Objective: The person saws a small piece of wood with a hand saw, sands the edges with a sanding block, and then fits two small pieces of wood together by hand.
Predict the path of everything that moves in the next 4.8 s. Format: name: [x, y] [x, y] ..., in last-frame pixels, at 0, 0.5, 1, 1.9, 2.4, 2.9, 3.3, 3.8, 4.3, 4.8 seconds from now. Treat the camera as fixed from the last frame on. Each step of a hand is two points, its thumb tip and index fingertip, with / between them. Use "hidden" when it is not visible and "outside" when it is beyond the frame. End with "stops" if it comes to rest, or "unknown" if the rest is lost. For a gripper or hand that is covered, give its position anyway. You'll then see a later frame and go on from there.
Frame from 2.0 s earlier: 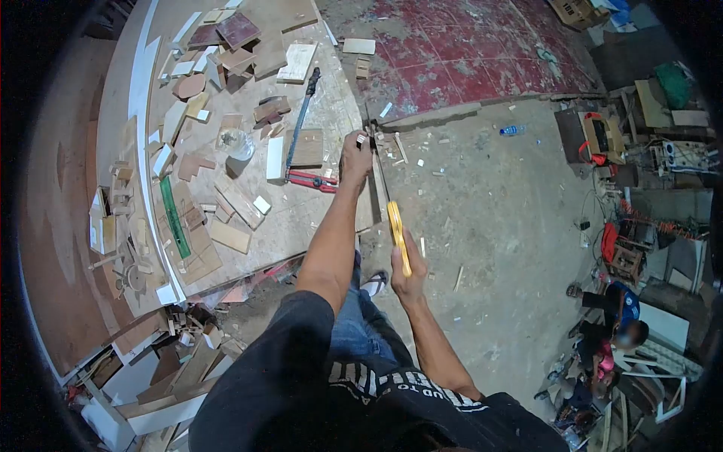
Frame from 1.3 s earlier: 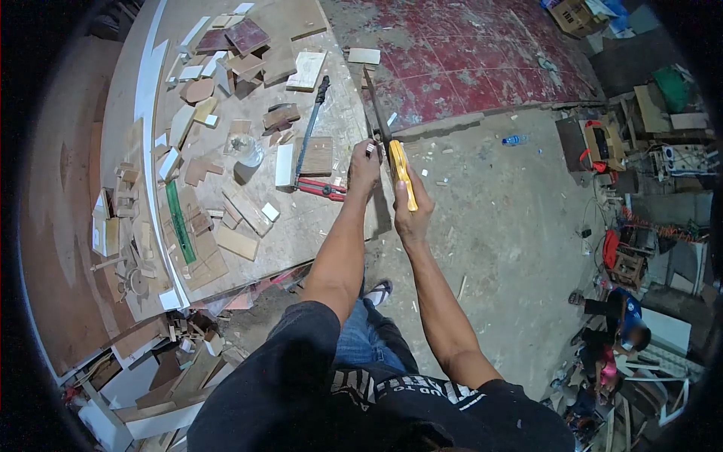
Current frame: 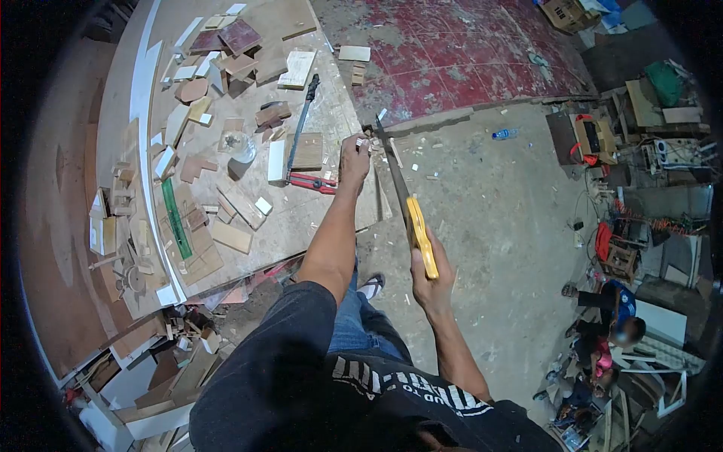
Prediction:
hand saw with yellow handle: [407, 197] [386, 187] [374, 154] [379, 149] [383, 164] [378, 144] [383, 158] [375, 141] [391, 168] [383, 147]
right hand: [415, 254]/[428, 229] [393, 238]/[407, 213] [386, 193]/[394, 174] [379, 178]/[388, 163] [396, 197]/[401, 182] [385, 172]/[391, 160] [393, 188]/[398, 175] [384, 178]/[392, 163] [399, 200]/[404, 183] [390, 173]/[396, 160]

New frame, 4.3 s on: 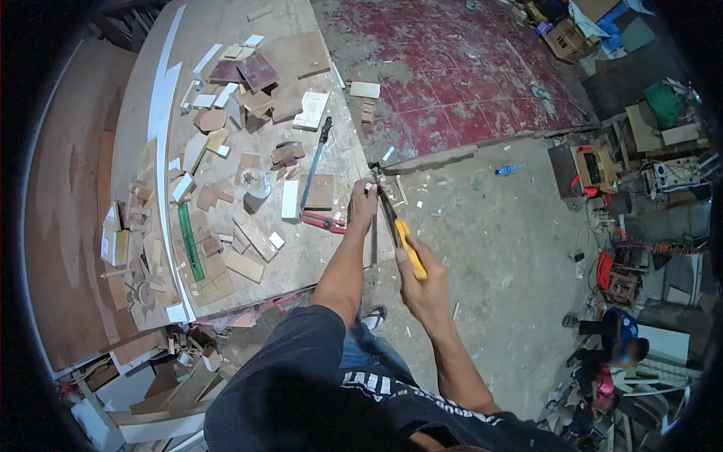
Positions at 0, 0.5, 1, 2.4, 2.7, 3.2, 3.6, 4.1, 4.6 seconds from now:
hand saw with yellow handle: [395, 220] [388, 198] [391, 212] [393, 212] [402, 219] [423, 230] [438, 254] [416, 227] [419, 223]
small piece of wood: [371, 186] [370, 186] [370, 186] [370, 186] [370, 187] [364, 195] [362, 187] [364, 205] [362, 208]
left hand: [373, 187]/[372, 182] [373, 186]/[371, 181] [372, 185]/[369, 180] [375, 186]/[372, 181] [374, 187]/[372, 180] [371, 192]/[368, 187] [367, 194]/[364, 177] [366, 197]/[364, 196] [369, 210]/[368, 206]
right hand: [401, 250]/[406, 233] [394, 223]/[400, 210] [396, 243]/[403, 227] [400, 235]/[407, 225] [416, 246]/[421, 233] [434, 253]/[439, 241] [447, 291]/[454, 275] [429, 264]/[435, 247] [430, 268]/[436, 245]

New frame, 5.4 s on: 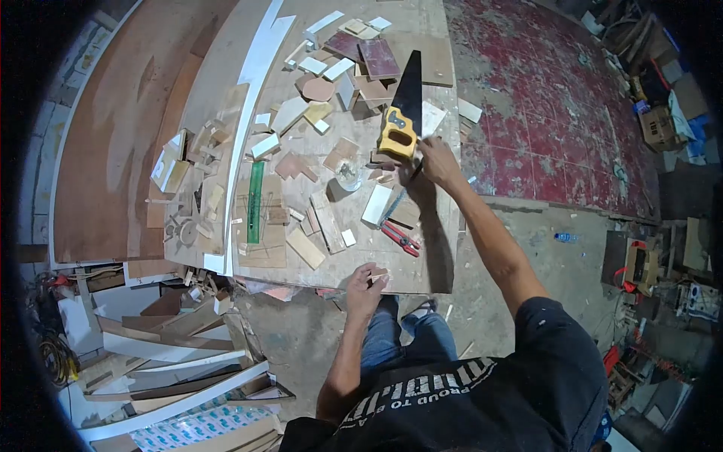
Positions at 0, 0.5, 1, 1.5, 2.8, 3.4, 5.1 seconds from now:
small piece of wood: [378, 276] [426, 257] [440, 243] [443, 250] [447, 269] [447, 271] hidden
thin saw blade with black handle: [404, 188] [431, 189] [458, 270] [445, 249] [451, 258] [451, 256] [425, 174]
red utility knife: [399, 236] [399, 236] [399, 236] [399, 236] [399, 236] [399, 236] [411, 256]
left hand: [387, 279]/[378, 265] [433, 259]/[424, 250] [444, 248]/[443, 235] [449, 255]/[448, 245] [448, 273]/[448, 262] [449, 276]/[449, 263] [451, 279]/[449, 262]
right hand: [423, 162]/[415, 141] [459, 195]/[453, 186] [467, 292]/[466, 282] [444, 288]/[454, 270] [445, 304]/[457, 289] [442, 308]/[452, 292] [412, 272]/[415, 267]

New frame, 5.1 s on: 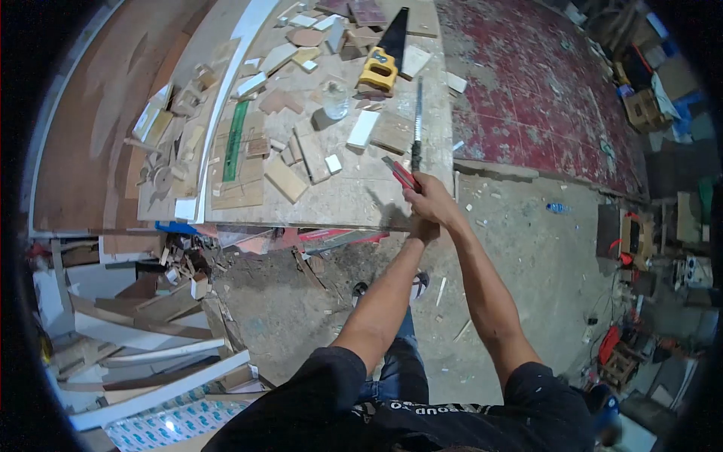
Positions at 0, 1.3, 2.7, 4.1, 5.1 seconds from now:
small piece of wood: hidden [441, 202] hidden [423, 83] [466, 73]
red utility knife: [403, 176] [448, 233] [394, 99] [413, 90] [413, 90]
dark red sanding block: [372, 93] [372, 93] [372, 93] [472, 71] [494, 76]
left hand: [449, 216]/[445, 197] [445, 206]/[445, 195] [362, 238]/[354, 233] [434, 74]/[420, 62] [467, 87]/[468, 57]
right hand: [406, 192]/[410, 188] [444, 242]/[445, 243] [406, 110]/[406, 100] [478, 67]/[473, 66] [509, 48]/[508, 51]

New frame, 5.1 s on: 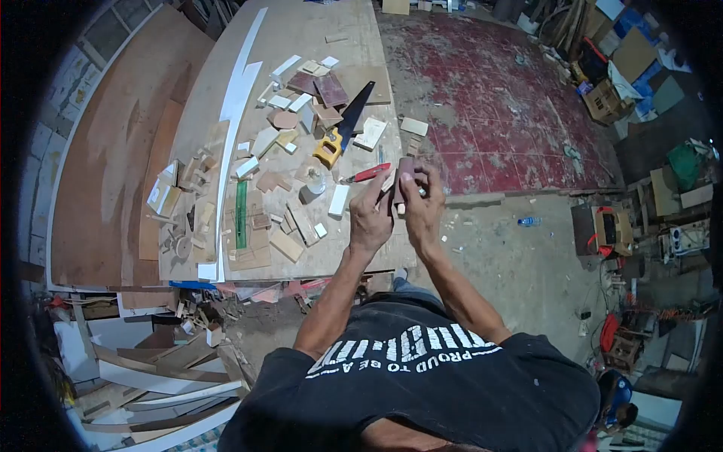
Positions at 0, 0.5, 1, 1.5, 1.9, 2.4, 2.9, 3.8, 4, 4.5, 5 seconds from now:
small piece of wood: [387, 181] [391, 181] [387, 179] [398, 182] [398, 182] [400, 180] [404, 180] [381, 178] [379, 179] [396, 180] [393, 188]
dark red sanding block: [403, 181] [407, 168] [404, 175] [413, 161] [414, 161] [417, 173] [422, 170] [398, 164] [397, 171] [418, 146] [405, 169]
left hand: [389, 189]/[388, 170] [390, 189]/[390, 170] [388, 194]/[389, 174] [400, 188]/[401, 167] [406, 191]/[401, 163] [403, 193]/[399, 165] [404, 186]/[403, 165] [385, 179]/[389, 167] [384, 179]/[386, 167] [385, 182]/[391, 172] [389, 185]/[397, 176]
right hand: [408, 163]/[413, 157] [409, 158]/[410, 154] [410, 157]/[410, 156] [418, 149]/[415, 145] [423, 154]/[423, 140] [424, 166]/[423, 155] [421, 163]/[420, 155] [398, 156]/[402, 148] [397, 159]/[401, 153] [413, 143]/[416, 138] [403, 172]/[407, 164]

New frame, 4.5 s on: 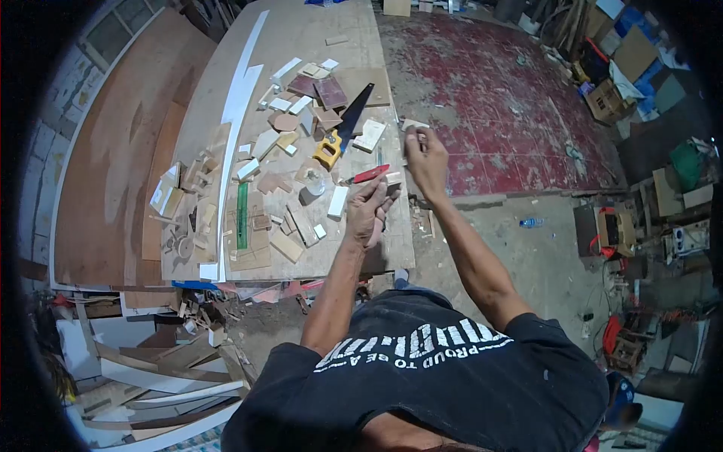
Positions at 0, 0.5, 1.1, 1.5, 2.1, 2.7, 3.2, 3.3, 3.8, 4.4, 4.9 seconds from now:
small piece of wood: [391, 181] [388, 189] [376, 184] [367, 191] [359, 195] [358, 192] [364, 187] [361, 185] [355, 181] [361, 186] [357, 177]
dark red sanding block: [412, 147] [399, 170] [396, 174] [382, 193] [402, 163] [372, 187] [401, 162] [389, 178] [368, 180] [385, 137] [376, 174]
left hand: [379, 183]/[386, 173] [383, 186]/[392, 177] [375, 185]/[382, 176] [372, 183]/[379, 176] [348, 189]/[362, 186] [358, 185]/[370, 190] [359, 179]/[367, 177] [352, 176]/[363, 174] [354, 175]/[363, 181] [358, 176]/[369, 175] [362, 183]/[361, 163]
right hand: [407, 144]/[410, 139] [397, 173]/[401, 165] [392, 163]/[394, 155] [381, 178]/[384, 168] [396, 157]/[397, 148] [369, 179]/[372, 162] [401, 154]/[401, 141] [396, 168]/[396, 152] [371, 173]/[374, 157] [384, 132]/[385, 120] [384, 167]/[380, 149]

